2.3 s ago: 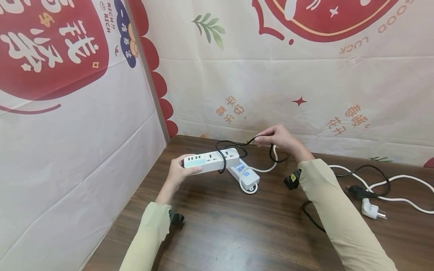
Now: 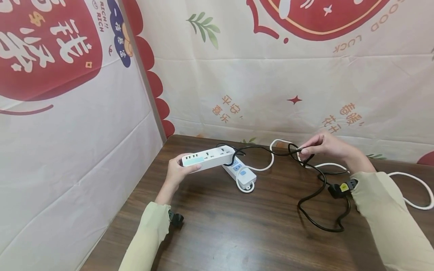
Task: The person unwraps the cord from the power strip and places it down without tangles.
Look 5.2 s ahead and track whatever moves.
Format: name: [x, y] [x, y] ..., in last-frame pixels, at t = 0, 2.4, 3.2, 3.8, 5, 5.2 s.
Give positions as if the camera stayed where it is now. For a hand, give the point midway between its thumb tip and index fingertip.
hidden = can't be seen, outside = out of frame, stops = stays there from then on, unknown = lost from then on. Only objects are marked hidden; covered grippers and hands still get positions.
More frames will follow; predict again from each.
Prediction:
black power cord: [298, 153] [318, 157] [326, 152] [327, 153] [309, 160] [304, 159]
right hand: [307, 152] [354, 155] [370, 154] [367, 149] [314, 130] [303, 129]

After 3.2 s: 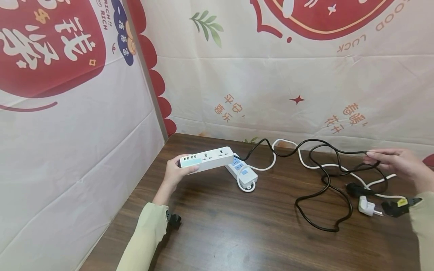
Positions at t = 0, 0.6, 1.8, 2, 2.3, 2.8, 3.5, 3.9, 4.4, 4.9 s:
black power cord: [329, 153] [329, 154] [311, 160] [306, 159] [306, 159] [291, 152] [305, 155] [305, 157] stops
right hand: [374, 155] [370, 150] [316, 130] [306, 129] [289, 131] [270, 134] [254, 143] [246, 149] [248, 147] [258, 141]

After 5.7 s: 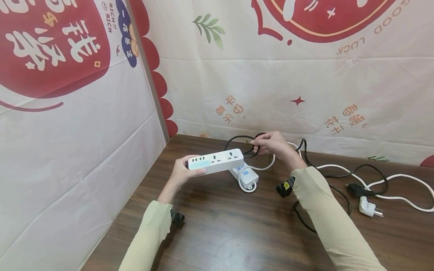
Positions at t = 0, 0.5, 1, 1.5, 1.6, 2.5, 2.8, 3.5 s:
white power strip with teal label: [216, 162] [215, 162] [215, 163] [212, 169] [211, 170] [205, 176] [202, 176] hidden
left hand: [210, 164] [209, 165] [210, 166] [207, 171] [207, 172] [200, 179] [197, 181] unknown
right hand: [260, 143] [266, 142] [269, 143] [263, 152] [262, 153] [253, 159] [250, 159] unknown

